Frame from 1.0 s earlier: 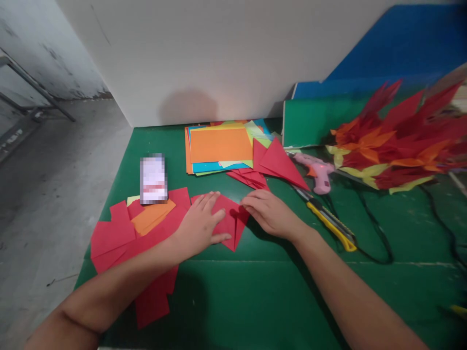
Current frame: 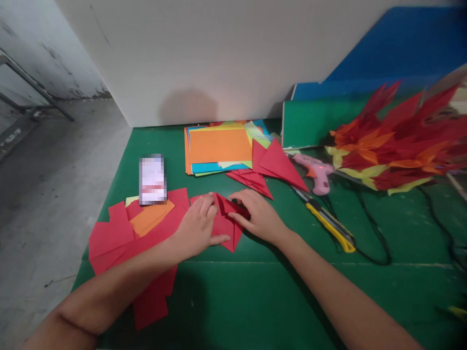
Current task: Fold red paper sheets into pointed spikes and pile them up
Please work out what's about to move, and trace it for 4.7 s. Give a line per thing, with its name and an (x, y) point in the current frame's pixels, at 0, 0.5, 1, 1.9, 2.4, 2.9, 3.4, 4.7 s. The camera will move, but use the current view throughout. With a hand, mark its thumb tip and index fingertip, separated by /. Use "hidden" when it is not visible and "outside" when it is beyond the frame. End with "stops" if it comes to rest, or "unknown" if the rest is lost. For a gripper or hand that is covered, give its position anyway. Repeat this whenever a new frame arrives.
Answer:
left hand: (233, 240)/(217, 212) (229, 237)/(225, 201) (230, 237)/(225, 201) (230, 236)/(226, 198) stops
right hand: (230, 212)/(229, 202) (241, 195)/(234, 191) (243, 199)/(233, 201) (244, 200)/(232, 202) (244, 200)/(233, 202) (245, 201)/(232, 204) (238, 199)/(224, 192) (254, 199)/(240, 200)

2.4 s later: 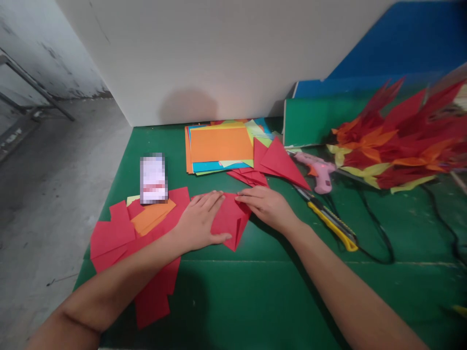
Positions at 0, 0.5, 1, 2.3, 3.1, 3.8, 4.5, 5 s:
left hand: (231, 235)/(226, 197) (232, 236)/(228, 196) (231, 236)/(226, 197) (232, 236)/(226, 194) (233, 236)/(225, 195) (232, 235)/(228, 200) (233, 235)/(223, 198) (213, 200)/(206, 190)
right hand: (245, 199)/(234, 201) (246, 200)/(233, 203) (239, 199)/(225, 192) (255, 198)/(241, 199) (237, 198)/(235, 192) (234, 206)/(230, 208) (231, 207)/(223, 203) (229, 206)/(223, 196)

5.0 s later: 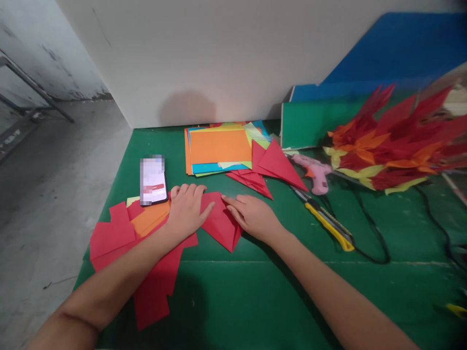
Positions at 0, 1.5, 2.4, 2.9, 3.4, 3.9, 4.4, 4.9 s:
left hand: (212, 201)/(205, 192) (226, 219)/(223, 217) (223, 216)/(222, 219) stops

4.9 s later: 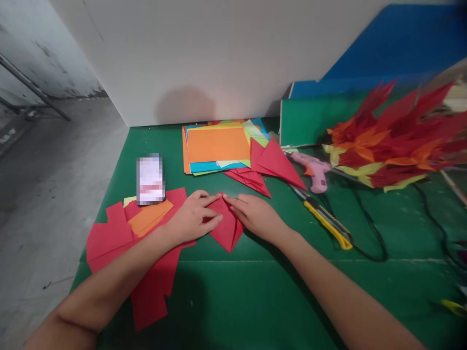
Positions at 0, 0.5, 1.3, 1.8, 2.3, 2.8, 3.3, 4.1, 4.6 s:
left hand: (221, 216)/(221, 220) (221, 216)/(220, 221) (222, 220)/(222, 223) (220, 219)/(223, 219) (223, 231)/(218, 222) (212, 226)/(217, 218) (210, 231)/(219, 216) (213, 234)/(222, 220) (213, 234)/(222, 220)
right hand: (231, 206)/(223, 197) (235, 203)/(220, 193) (234, 203)/(221, 193) (235, 204)/(220, 193) (235, 203)/(220, 192) (235, 203)/(220, 192) (235, 203)/(219, 192) (235, 204)/(218, 193) (234, 210)/(211, 203)

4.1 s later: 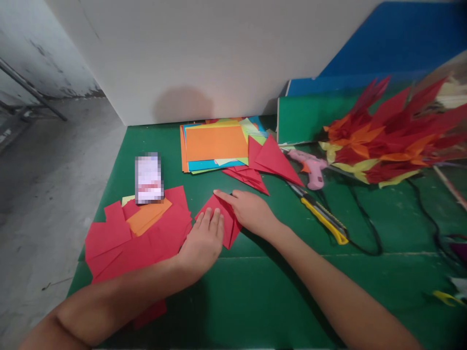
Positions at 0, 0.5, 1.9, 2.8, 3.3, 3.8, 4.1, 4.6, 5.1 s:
left hand: (212, 232)/(220, 217) (211, 232)/(220, 218) (215, 225)/(209, 207) (202, 192)/(200, 187) (201, 196)/(201, 186) (202, 194)/(208, 193) (204, 196)/(207, 197) (205, 198)/(208, 197) (207, 200)/(205, 203)
right hand: (233, 201)/(217, 191) (232, 207)/(209, 201) (233, 204)/(216, 191) stops

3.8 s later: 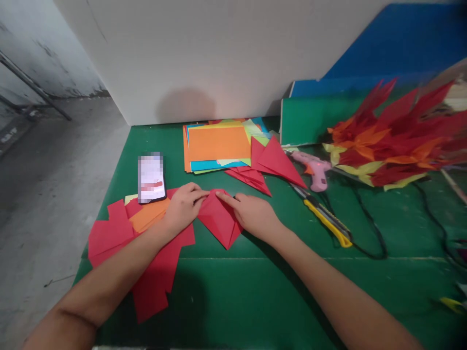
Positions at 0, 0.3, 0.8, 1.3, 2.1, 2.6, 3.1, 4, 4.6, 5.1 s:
left hand: (204, 194)/(210, 194) (206, 196)/(209, 197) (208, 198)/(211, 197) (209, 200)/(207, 203) (207, 202)/(213, 202) (208, 202)/(213, 204) (207, 202)/(213, 203) (208, 203)/(212, 204) (208, 203)/(207, 206) (205, 200)/(212, 193)

